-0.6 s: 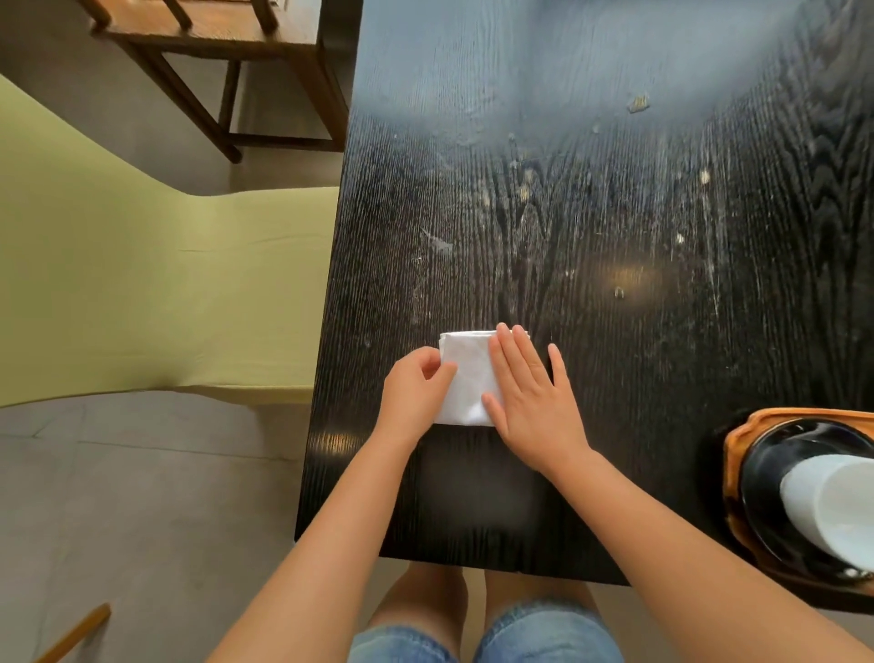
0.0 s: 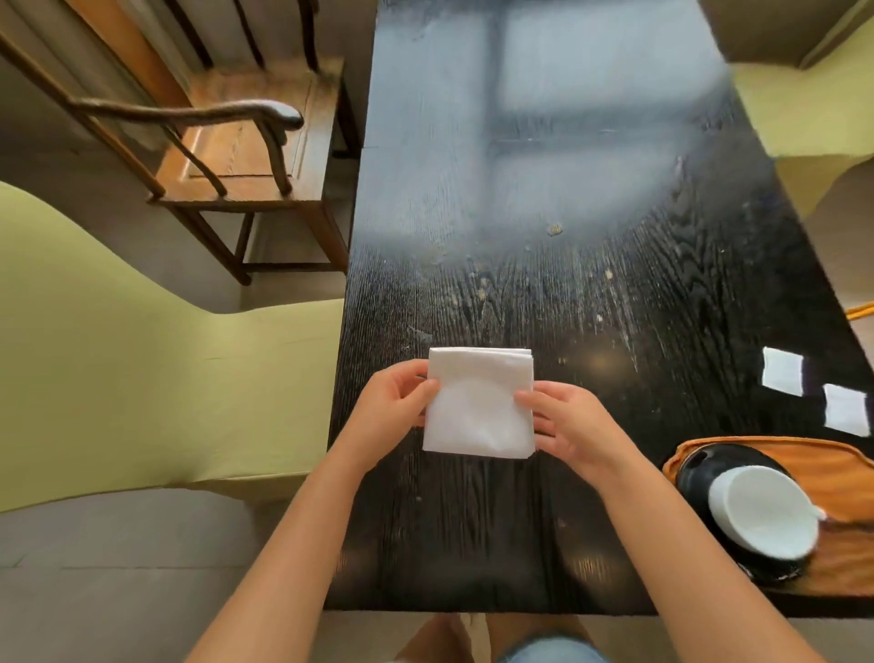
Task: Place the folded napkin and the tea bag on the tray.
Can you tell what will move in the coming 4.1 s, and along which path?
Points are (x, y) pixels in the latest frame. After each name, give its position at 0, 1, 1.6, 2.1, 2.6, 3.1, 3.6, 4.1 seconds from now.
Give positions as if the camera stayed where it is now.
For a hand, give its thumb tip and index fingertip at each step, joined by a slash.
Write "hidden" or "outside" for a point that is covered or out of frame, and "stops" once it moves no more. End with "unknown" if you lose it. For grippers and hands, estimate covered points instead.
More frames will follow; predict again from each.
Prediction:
white folded napkin: (479, 402) outside outside outside outside outside (864, 486) (848, 484)
left hand: (439, 380)/(457, 367) outside outside outside outside/(872, 469) outside outside/(853, 519) outside/(839, 516)
right hand: (513, 392)/(505, 385) outside outside outside outside outside outside outside/(865, 473)

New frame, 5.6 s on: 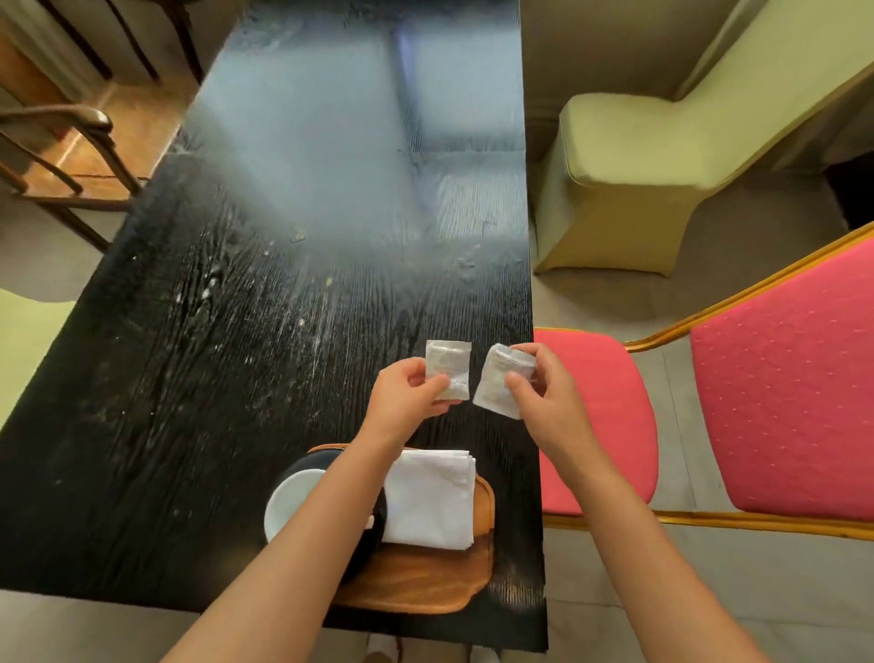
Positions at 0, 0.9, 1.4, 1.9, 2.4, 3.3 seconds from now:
small tea bag packet: (448, 369) (457, 308) (368, 417) (400, 460) (392, 556) (423, 574)
small tea bag packet: (504, 380) (460, 309) (379, 413) (403, 459) (394, 558) (424, 576)
left hand: (446, 376)/(448, 367) (287, 316)/(352, 326) (348, 435)/(346, 428) (357, 482)/(367, 463) (361, 551)/(374, 548) (396, 575)/(400, 565)
right hand: (503, 375)/(497, 358) (477, 326)/(485, 330) (491, 410)/(456, 289) (437, 453)/(432, 448) (425, 555)/(416, 555) (448, 564)/(447, 577)

